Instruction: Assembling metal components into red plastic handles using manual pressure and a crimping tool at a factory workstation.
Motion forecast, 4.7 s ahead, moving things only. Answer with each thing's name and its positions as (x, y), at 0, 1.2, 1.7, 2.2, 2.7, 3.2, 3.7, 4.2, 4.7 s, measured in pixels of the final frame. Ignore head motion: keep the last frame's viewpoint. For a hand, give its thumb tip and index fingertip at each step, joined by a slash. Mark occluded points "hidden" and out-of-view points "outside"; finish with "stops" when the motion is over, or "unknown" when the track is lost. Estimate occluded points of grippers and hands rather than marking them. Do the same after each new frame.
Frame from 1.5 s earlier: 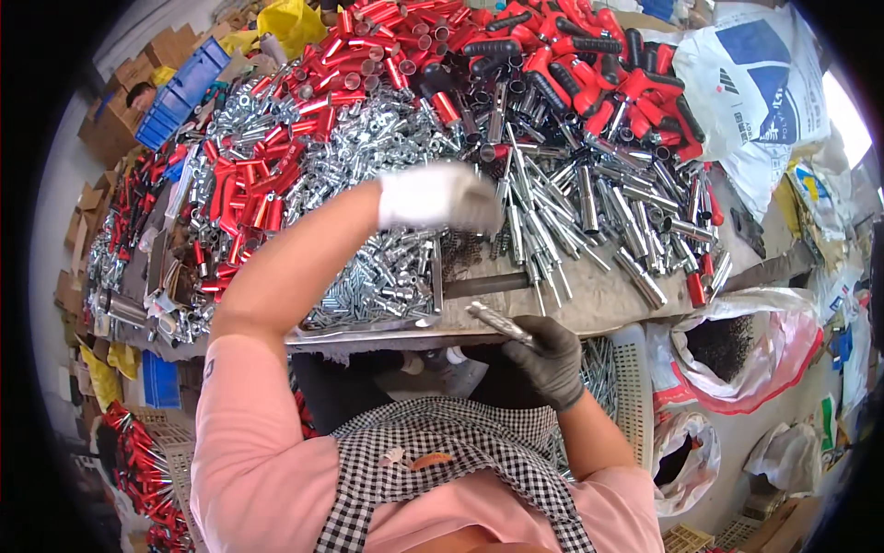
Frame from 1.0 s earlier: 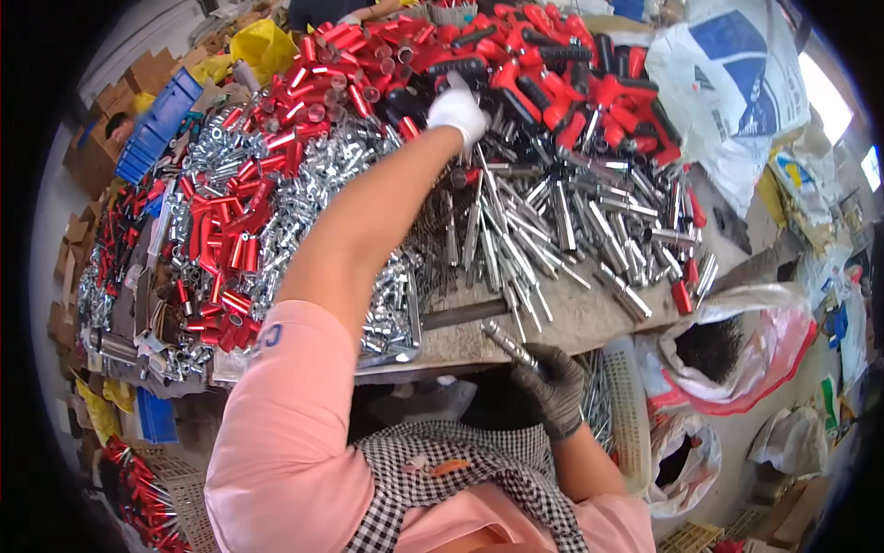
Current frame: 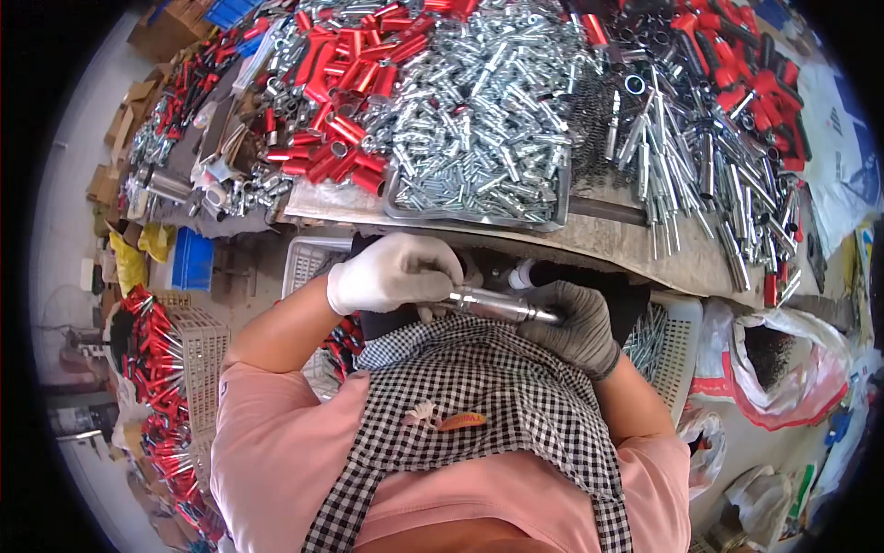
steel inner barrel with coil spring: (540, 315) (550, 289) hidden hidden hidden hidden hidden hidden hidden
shiny steel outer tube: (486, 304) (507, 261) (514, 280) (488, 304) (475, 293) (470, 295) (480, 306) (485, 311) (472, 285)
left hand: (445, 285)/(453, 286) (455, 168)/(464, 164) (491, 276)/(493, 267) (479, 322)/(481, 288) (463, 313)/(461, 285) (456, 314)/(461, 280) (456, 318)/(464, 290) (466, 329)/(477, 297) (439, 297)/(454, 255)
right hand: (519, 335)/(524, 301) (517, 297)/(527, 268) (497, 307)/(507, 275) (492, 325)/(502, 284) (478, 315)/(486, 291) (478, 315)/(490, 285) (489, 344)/(499, 286) (501, 327)/(517, 287) (510, 313)/(504, 278)

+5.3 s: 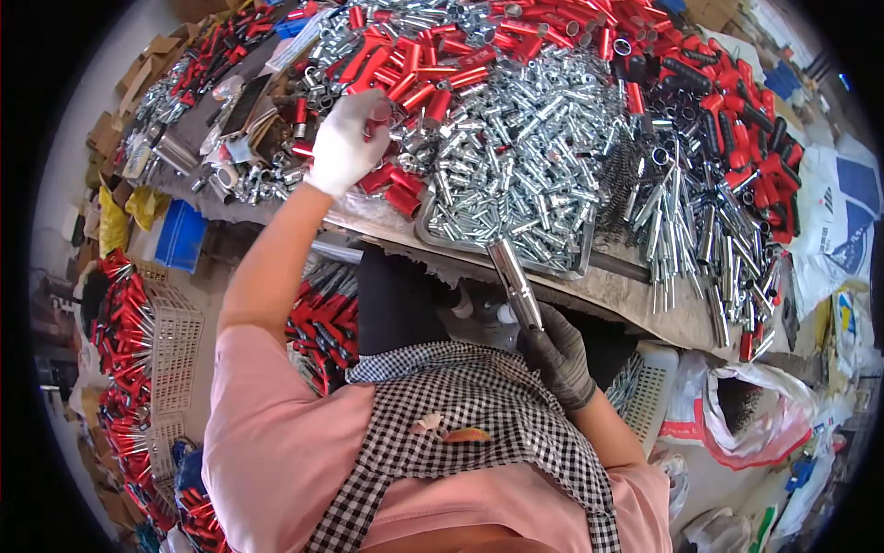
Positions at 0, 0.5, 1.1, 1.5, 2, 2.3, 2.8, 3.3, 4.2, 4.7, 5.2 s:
steel inner barrel with coil spring: (532, 319) (500, 344) (484, 371) (470, 384) hidden hidden hidden hidden hidden (415, 198) (390, 270)
shiny steel outer tube: (511, 275) (466, 306) (488, 336) (481, 352) hidden hidden hidden hidden hidden hidden hidden
red metal sleeve: (373, 127) (449, 248) (499, 288) (500, 296) (520, 294) (523, 299) (506, 279) (496, 276) (500, 358) (506, 301) (507, 316)
black coil spring: hidden hidden hidden hidden (581, 289) (563, 297) (538, 268) (537, 277) hidden hidden hidden
red and black pistol-grip handle: hidden hidden hidden (742, 177) (742, 177) (742, 177) (720, 134) (692, 252) (552, 371) (536, 375) (552, 363)
left hand: (380, 126)/(381, 116) (455, 230)/(471, 216) (507, 238)/(522, 273) (512, 311)/(520, 303) (527, 318)/(516, 303) (528, 318)/(526, 298) (518, 300)/(508, 280) (488, 284)/(481, 268) (477, 381)/(474, 362) (485, 266)/(482, 259) (485, 299)/(482, 281)
right hand: (532, 328)/(521, 304) (504, 347)/(481, 327) (491, 364)/(473, 330) (609, 228)/(628, 213) (595, 293)/(590, 265) (572, 308)/(577, 242) (735, 140)/(729, 141) (704, 251)/(683, 222) (557, 378)/(534, 359) (579, 316)/(507, 322) (538, 367)/(522, 332)

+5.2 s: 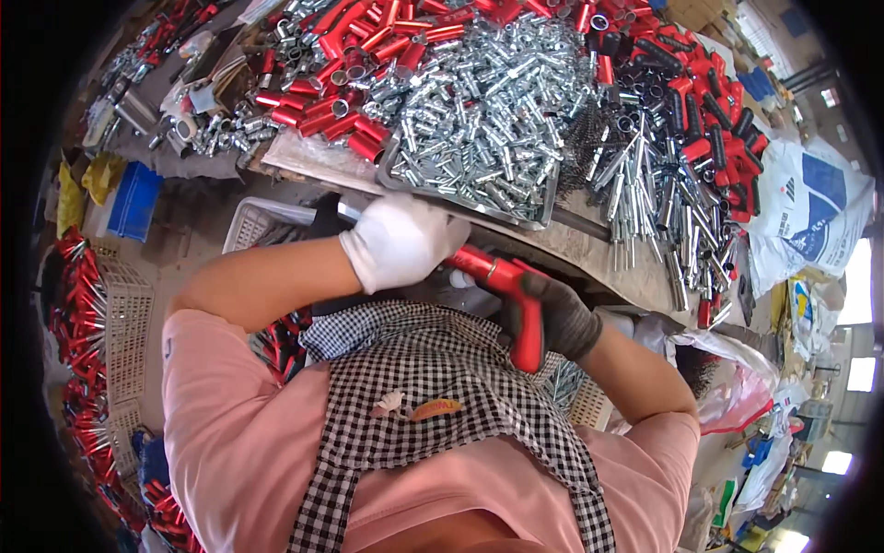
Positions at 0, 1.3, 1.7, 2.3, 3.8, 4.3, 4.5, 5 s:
steel inner barrel with coil spring: (349, 213) (349, 213) (355, 149) (430, 236) hidden hidden hidden hidden
shiny steel outer tube: hidden hidden (396, 184) (415, 249) hidden hidden hidden hidden
red metal sleeve: (470, 261) (444, 263) (440, 227) hidden hidden hidden hidden hidden
red and black pistol-grip handle: (525, 299) (490, 296) (479, 280) (363, 288) (292, 286) (287, 283) (276, 279) hidden
small steel nozzle: hidden hidden hidden hidden hidden (423, 146) (369, 200) (335, 211)
left hand: (446, 246)/(444, 226) (415, 242)/(410, 235) (356, 170)/(382, 157) (432, 292)/(417, 282) (405, 252)/(425, 250) (389, 227)/(408, 214) (373, 223)/(384, 194) (332, 222)/(341, 217)
right hand: (505, 310)/(484, 280) (486, 304)/(471, 286) (471, 277)/(481, 244) (415, 295)/(400, 249) (495, 110)/(521, 92) (417, 153)/(403, 135) (360, 222)/(338, 191) (285, 73)/(296, 64)

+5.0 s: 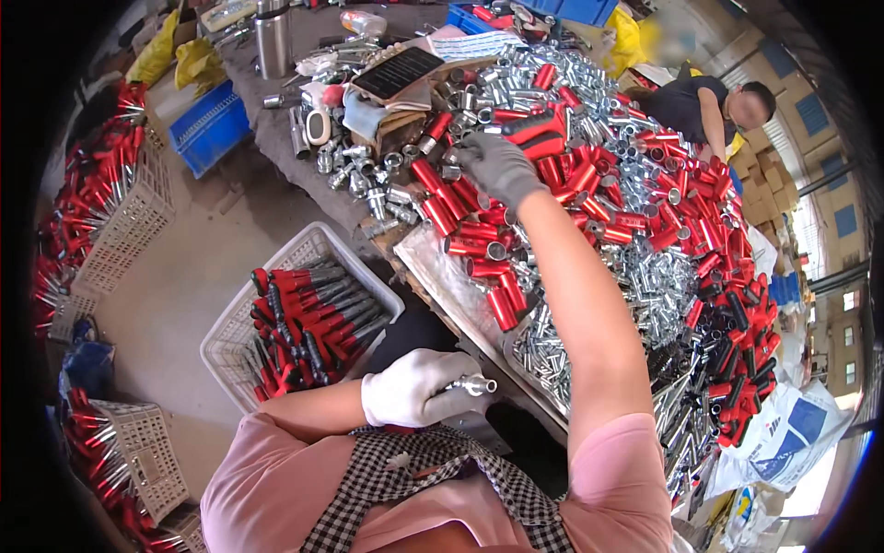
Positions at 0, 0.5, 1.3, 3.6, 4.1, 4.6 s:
red and black pistol-grip handle: hidden hidden (406, 459) (515, 480) (493, 444) hidden
small steel nozzle: (477, 384) (485, 393) (528, 427) (436, 363) hidden hidden
steel cap nut: hidden hidden (516, 431) (444, 377) hidden hidden
left hand: (473, 397)/(477, 390) (472, 415)/(485, 404) (504, 452)/(507, 426) (467, 373)/(473, 382) (499, 425)/(503, 425) (496, 395)/(498, 407)
right hand: (457, 157)/(468, 150) (444, 170)/(453, 162) (513, 443)/(512, 403) (504, 485)/(510, 453) (493, 439)/(489, 436) (481, 396)/(488, 387)

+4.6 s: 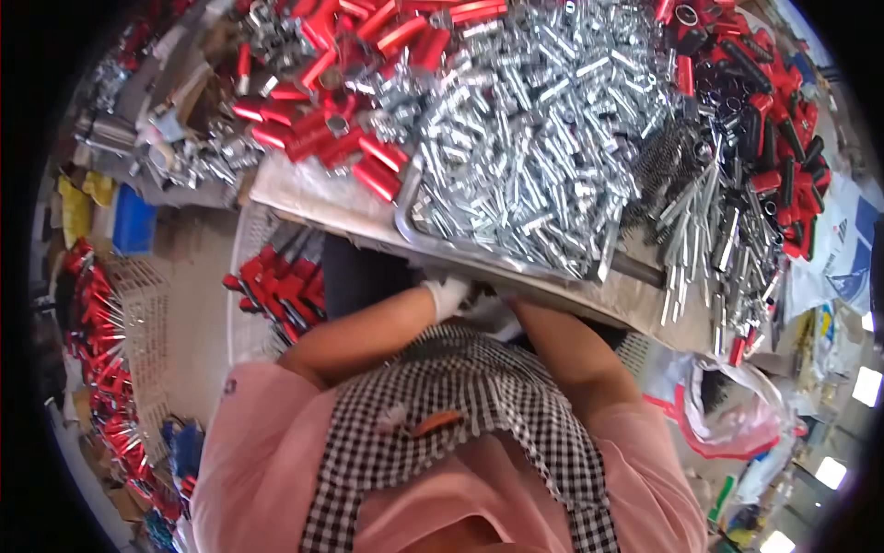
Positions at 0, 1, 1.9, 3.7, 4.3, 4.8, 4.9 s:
shiny steel outer tube: hidden hidden hidden hidden (474, 336) (492, 345) (492, 323)
red metal sleeve: hidden hidden hidden (474, 350) (494, 342) (519, 344) (525, 320)
black coil spring: hidden hidden hidden hidden hidden (555, 341) (565, 322)
red and black pistol-grip handle: hidden hidden (498, 304) (527, 379) (557, 400) (627, 412) (651, 413)
left hand: (483, 262)/(495, 274) (489, 295)/(489, 281) (479, 339)/(468, 312) (452, 348)/(432, 338) (477, 328)/(459, 317) (513, 378)/(502, 360) (516, 352)/(503, 336)
right hand: (485, 263)/(491, 248) (461, 294)/(458, 276) (483, 324)/(478, 304) (523, 389)/(501, 364) (544, 403)/(520, 375) (607, 427)/(602, 368) (639, 433)/(628, 351)

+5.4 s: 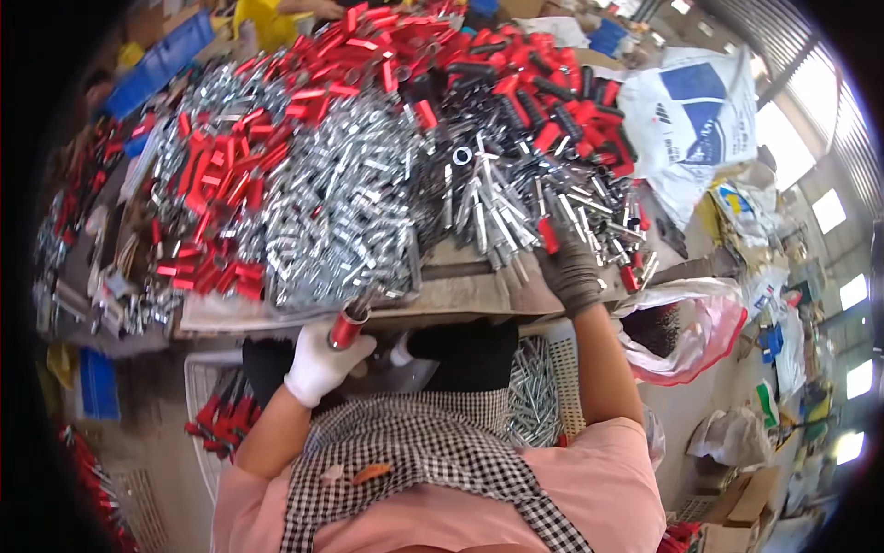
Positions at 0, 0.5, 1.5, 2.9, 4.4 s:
red metal sleeve: (347, 328) (335, 306) (353, 327) (335, 352) (381, 380)
black coil spring: (365, 300) (339, 280) (395, 309) hidden hidden
red and black pistol-grip handle: hidden (566, 129) (478, 286) (401, 318) (430, 389)
left hand: (371, 344)/(361, 346) (361, 320)/(351, 326) (346, 338)/(332, 334) (322, 378)/(312, 361) (359, 373)/(357, 368)
right hand: (538, 250)/(549, 219) (554, 180)/(566, 153) (480, 305)/(455, 264) (431, 394)/(381, 371) (415, 402)/(404, 386)

